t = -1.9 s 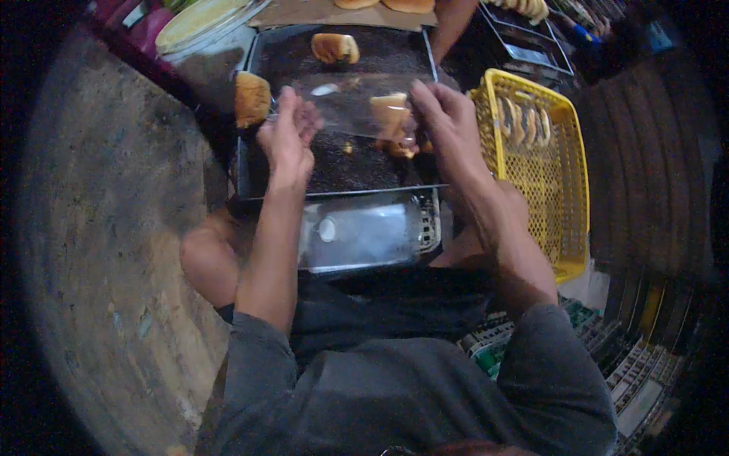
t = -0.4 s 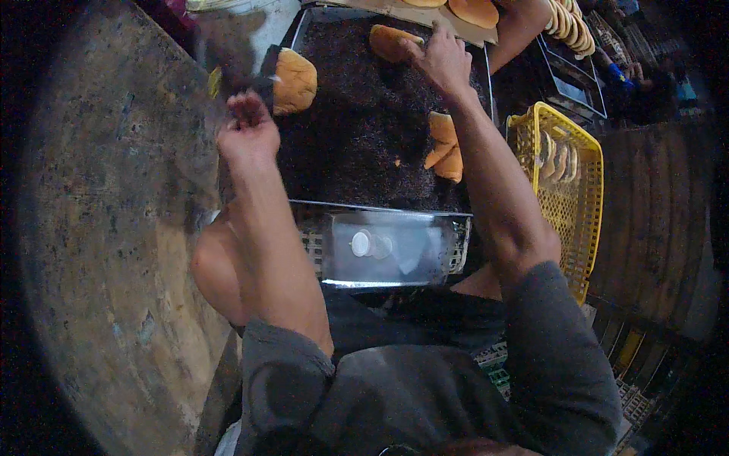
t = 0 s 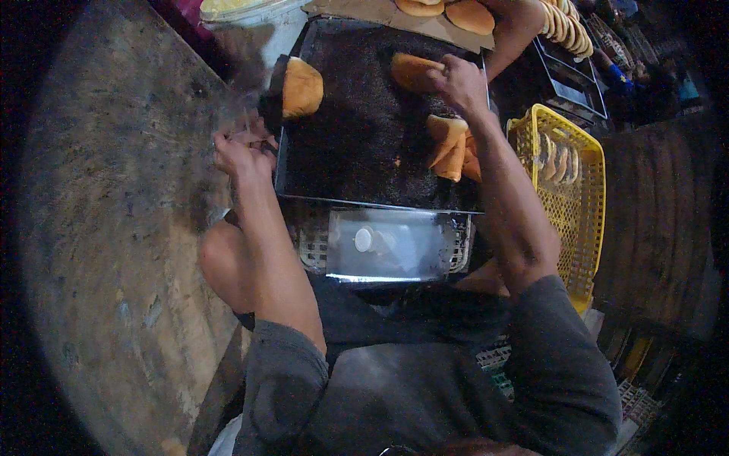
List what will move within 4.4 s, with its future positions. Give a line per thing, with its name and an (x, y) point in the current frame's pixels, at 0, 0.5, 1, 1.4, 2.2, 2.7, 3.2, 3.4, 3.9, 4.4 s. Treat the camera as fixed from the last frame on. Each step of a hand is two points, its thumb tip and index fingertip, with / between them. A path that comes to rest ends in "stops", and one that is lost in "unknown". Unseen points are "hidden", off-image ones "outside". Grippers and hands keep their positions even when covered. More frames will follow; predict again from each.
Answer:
folded filled bun: (417, 73) (461, 115) (464, 125) hidden hidden hidden hidden hidden hidden hidden
clear plastic bag: (241, 112) (317, 86) (456, 126) (435, 106) hidden hidden hidden hidden hidden hidden
folded filled bun: hidden (414, 57) (414, 57) (414, 57) (414, 57) (414, 57) (423, 58) (396, 62) (449, 89) (426, 111)
clear plastic bag: hidden hidden hidden hidden (445, 214) (465, 136) (337, 82) (297, 101) (326, 75) (423, 111)
left hand: (214, 129)/(235, 118) (254, 103)/(280, 94) (407, 118)/(421, 110) (476, 94)/(467, 96) (459, 255)/(438, 251) (402, 97)/(409, 109) (269, 99)/(298, 94) (247, 110)/(279, 96) (248, 95)/(275, 96) (364, 102)/(387, 95)
right hand: (430, 76)/(442, 67) (502, 100)/(502, 86) (510, 127)/(516, 106) (521, 150)/(552, 112) (530, 202)/(527, 179) (521, 155)/(508, 165) (403, 51)/(407, 36) (400, 74)/(409, 56) (487, 68)/(480, 61) (485, 102)/(483, 82)

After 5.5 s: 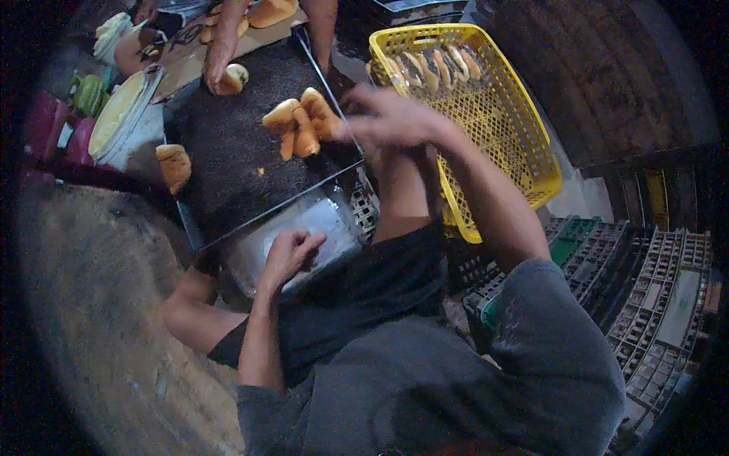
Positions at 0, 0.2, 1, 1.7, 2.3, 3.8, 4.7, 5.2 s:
folded filled bun: (231, 79) (231, 79) (245, 77) (269, 81) (217, 127) (463, 58) hidden hidden
clear plastic bag: (298, 234) (267, 191) (171, 146) (187, 140) (231, 117) (464, 59) hidden hidden
folded filled bun: (280, 119) (280, 119) (280, 119) (280, 119) (280, 119) (280, 119) (292, 112) (260, 107)
clear plastic bag: hidden hidden hidden hidden hidden (274, 208) (191, 161) (180, 157)
left hand: (320, 234)/(309, 252) (301, 186)/(311, 203) (142, 181)/(161, 170) (144, 182)/(161, 170) (193, 146)/(216, 128) (317, 224)/(304, 245) (156, 191)/(175, 182) (148, 202)/(172, 189)
right hand: (345, 131)/(350, 104) (306, 183)/(313, 169) (234, 81)/(234, 70) (289, 49)/(297, 40) (257, 123)/(239, 86) (458, 61)/(467, 66) (297, 131)/(307, 99) (272, 106)/(279, 90)

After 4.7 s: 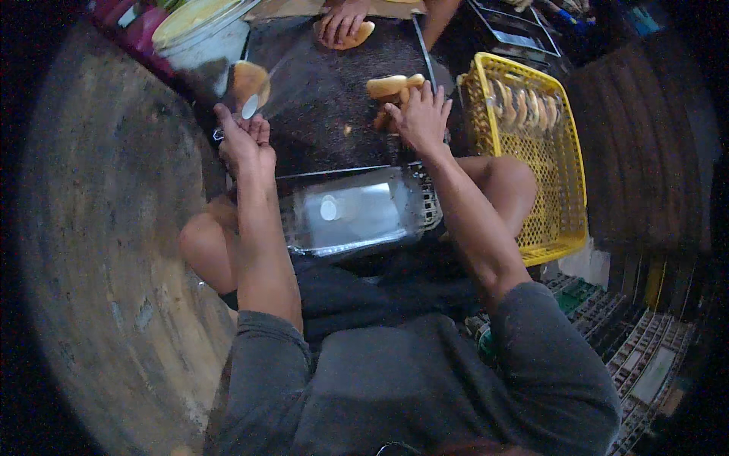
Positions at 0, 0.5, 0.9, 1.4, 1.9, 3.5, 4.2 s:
folded filled bun: (393, 88) (357, 70) (347, 82) (404, 70) (330, 60) (419, 56) (507, 136)
clear plastic bag: (273, 91) (254, 83) (245, 84) (271, 78) (320, 67) (416, 60) (505, 139)
left hand: (221, 106)/(245, 105) (202, 115)/(234, 113) (195, 114)/(228, 112) (206, 92)/(233, 91) (285, 78)/(314, 66) (404, 69)/(436, 81) (370, 231)/(335, 234)
right hand: (390, 107)/(410, 82) (370, 74)/(380, 63) (372, 77)/(365, 63) (415, 41)/(439, 31) (364, 78)/(385, 46) (425, 164)/(433, 114) (509, 125)/(529, 117)

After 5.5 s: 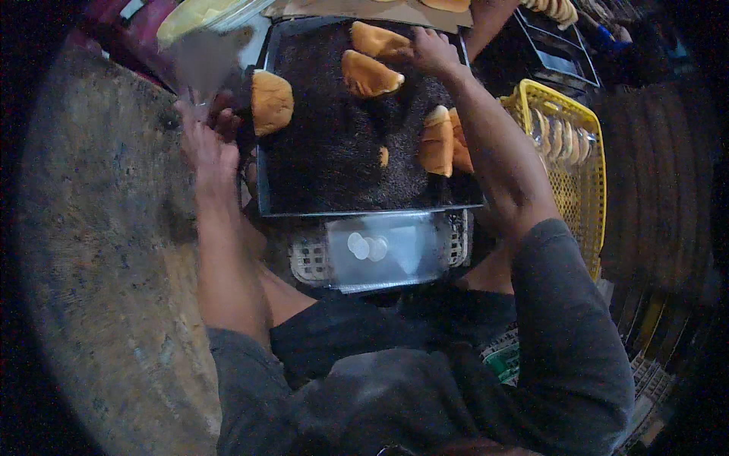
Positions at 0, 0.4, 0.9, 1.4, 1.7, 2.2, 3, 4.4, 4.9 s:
folded filled bun: (379, 41) (427, 65) (477, 112) (384, 95) (543, 125) (552, 180) hidden hidden hidden
clear plastic bag: (211, 71) (248, 94) (320, 91) (392, 99) (543, 125) (550, 185) hidden hidden hidden
folded filled bun: (370, 75) (370, 75) (370, 75) (370, 75) (370, 75) (370, 75) (377, 75) (406, 119) (567, 148)
clear plastic bag: hidden hidden hidden hidden hidden (385, 245) (304, 99) (401, 131) (566, 149)
left hand: (179, 103)/(206, 94) (178, 100)/(213, 85) (239, 90)/(264, 97) (339, 127)/(365, 116) (513, 129)/(500, 135) (409, 266)/(384, 275) (237, 131)/(255, 135) (342, 141)/(362, 120) (513, 163)/(496, 169)
right hand: (402, 48)/(416, 32) (442, 42)/(452, 36) (532, 87)/(522, 65) (476, 156)/(488, 145) (542, 152)/(569, 122) (558, 146)/(572, 134) (399, 75)/(414, 75) (472, 161)/(488, 121) (559, 166)/(578, 152)

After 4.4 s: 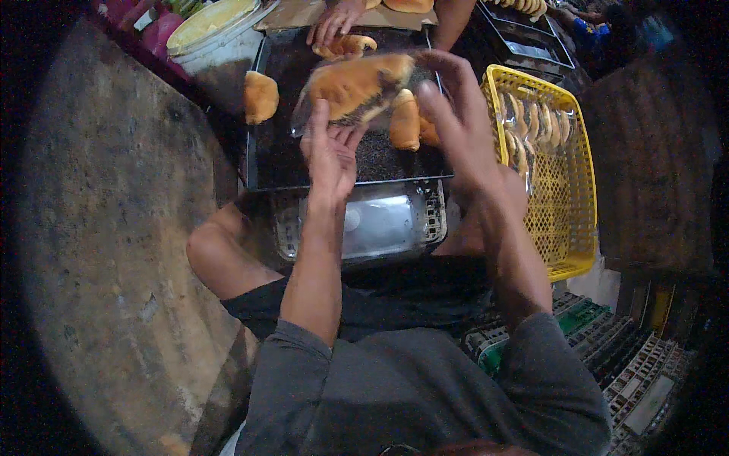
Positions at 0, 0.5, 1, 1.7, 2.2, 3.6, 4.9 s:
folded filled bun: (359, 87) (536, 113) hidden hidden hidden hidden (537, 161)
clear plastic bag: (351, 91) (541, 116) hidden hidden hidden hidden (537, 161)
folded filled bun: (345, 46) (345, 46) (345, 46) (345, 46) (337, 59) (394, 57) (548, 170)
clear plastic bag: hidden hidden (363, 218) (309, 89) (233, 103) (390, 67) (548, 174)
left hand: (306, 105)/(329, 97) (462, 116)/(455, 131) (395, 234)/(373, 242) (269, 85)/(275, 96) (223, 116)/(245, 109) (415, 82)/(418, 85) (378, 241)/(351, 242)
right hand: (403, 99)/(416, 68) (527, 130)/(545, 116) (520, 106)/(521, 101) (359, 65)/(368, 71) (352, 75)/(350, 55) (466, 88)/(490, 56) (554, 154)/(568, 151)

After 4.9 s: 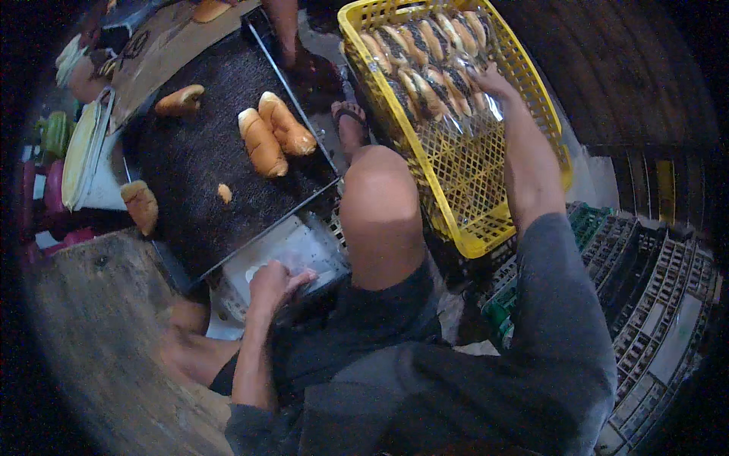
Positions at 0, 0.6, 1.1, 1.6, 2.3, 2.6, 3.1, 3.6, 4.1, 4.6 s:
folded filled bun: (472, 84) (455, 93) (455, 93) (455, 93) (455, 93) (455, 93) (455, 93) (455, 93) (455, 93) hidden
clear plastic bag: (474, 89) (455, 93) (455, 93) (455, 93) (455, 93) (455, 93) (455, 93) (455, 93) (455, 93) hidden
folded filled bun: (180, 100) (180, 100) (178, 98) (186, 95) (160, 197) (141, 198) (448, 53) (451, 81) (454, 130) hidden
clear plastic bag: (282, 258) (180, 221) (113, 201) (122, 228) (127, 246) (122, 226) (448, 51) (451, 80) (454, 130) hidden
folded filled bun: (262, 142) (262, 142) (262, 142) (262, 142) (262, 142) (262, 142) (262, 142) (262, 142) (262, 142) (259, 116)
clear plastic bag: hidden hidden hidden hidden hidden hidden hidden (278, 263) (252, 204) (154, 221)
left hand: (308, 273)/(286, 286) (194, 197)/(233, 185) (116, 237)/(130, 221) (127, 241)/(139, 217) (140, 251)/(155, 205) (143, 223)/(164, 188) (300, 223)/(291, 249) (305, 263)/(297, 284) (189, 214)/(207, 203) (139, 270)/(157, 245)
right hand: (469, 65)/(486, 53) (256, 157)/(261, 153) (172, 107)/(178, 83) (201, 94)/(208, 77) (171, 146)/(185, 116) (167, 199)/(130, 176) (465, 56)/(489, 36) (399, 47)/(399, 30) (286, 173)/(286, 183) (269, 121)/(278, 100)

